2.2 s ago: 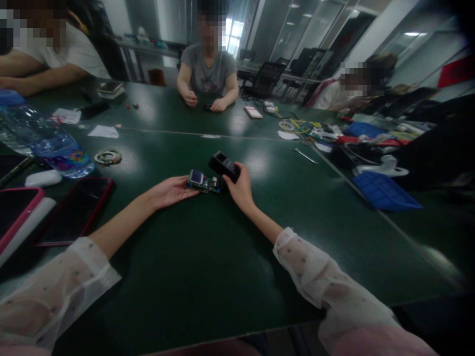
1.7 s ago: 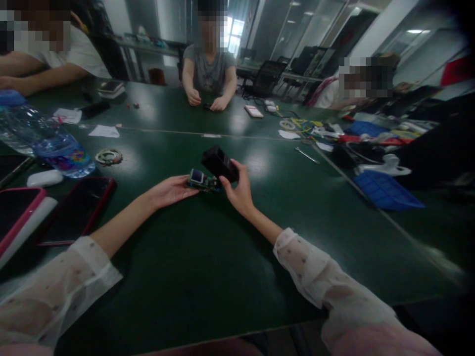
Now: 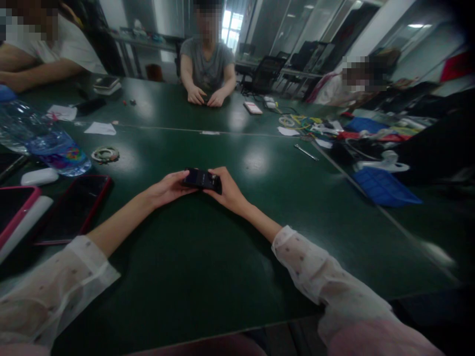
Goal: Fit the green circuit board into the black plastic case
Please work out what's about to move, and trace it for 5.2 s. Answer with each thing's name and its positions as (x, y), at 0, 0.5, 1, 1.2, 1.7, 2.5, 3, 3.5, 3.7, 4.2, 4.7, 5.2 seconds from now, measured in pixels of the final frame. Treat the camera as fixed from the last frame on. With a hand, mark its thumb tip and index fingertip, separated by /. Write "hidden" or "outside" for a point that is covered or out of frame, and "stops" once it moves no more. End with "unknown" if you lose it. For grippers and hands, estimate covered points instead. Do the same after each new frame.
black plastic case: (203, 180) (202, 180) (203, 178) (204, 177) (205, 177) (204, 178) (204, 178) (207, 175) (209, 173) (229, 159) (226, 165) (226, 165)
right hand: (207, 191)/(209, 173) (206, 192)/(210, 173) (206, 191)/(209, 172) (207, 186)/(210, 171) (208, 184)/(210, 171) (206, 190)/(209, 174) (207, 188)/(210, 173) (209, 186)/(213, 171) (211, 184)/(214, 170) (228, 166)/(236, 157) (226, 171)/(232, 162) (226, 172)/(232, 162)

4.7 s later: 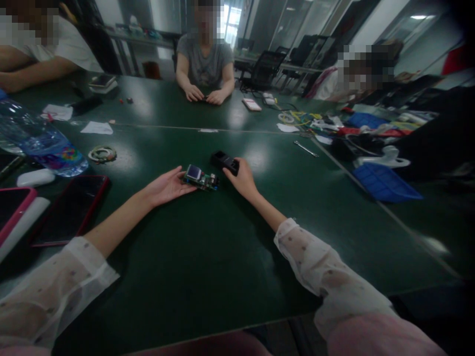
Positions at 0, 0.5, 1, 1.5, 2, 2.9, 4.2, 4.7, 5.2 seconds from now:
black plastic case: (225, 163) (225, 163) (225, 164) (224, 164) (225, 159) (206, 170) (201, 179) stops
left hand: (182, 168)/(193, 170) (182, 168)/(193, 170) (182, 168)/(194, 170) (183, 168)/(193, 170) (183, 168)/(192, 171) (184, 169)/(192, 170) (186, 176)/(194, 171) stops
right hand: (225, 169)/(231, 160) (225, 170)/(231, 160) (221, 172)/(232, 155) (224, 171)/(231, 158) (226, 169)/(233, 155) (209, 181)/(212, 163) (204, 194)/(208, 175) (204, 193)/(208, 175) (205, 191)/(205, 172)

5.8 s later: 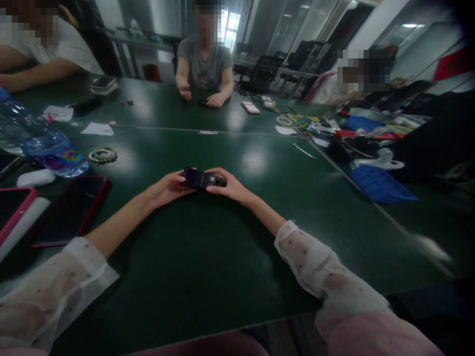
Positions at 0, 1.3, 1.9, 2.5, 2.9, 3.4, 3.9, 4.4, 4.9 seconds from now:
right hand: (208, 191)/(206, 174) (207, 191)/(205, 177) (206, 189)/(205, 172) (206, 190)/(206, 172) (206, 189)/(206, 172) (206, 190)/(206, 171) (207, 188)/(207, 171) (209, 186)/(209, 168) (212, 182)/(212, 164)

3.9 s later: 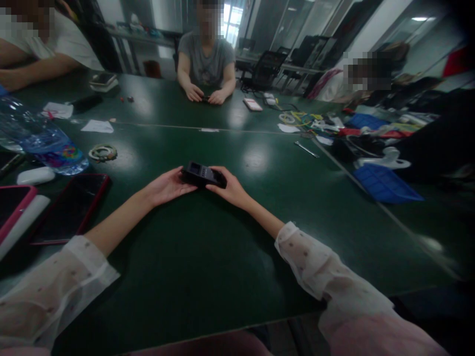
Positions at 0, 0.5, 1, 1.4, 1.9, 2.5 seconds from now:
black plastic case: (204, 176) (207, 173) (209, 169) (225, 155) (222, 164) (222, 163)
right hand: (208, 187)/(208, 169) (210, 184)/(210, 166) (213, 180)/(213, 162) (225, 165)/(230, 151) (223, 173)/(228, 155) (223, 173)/(228, 154)

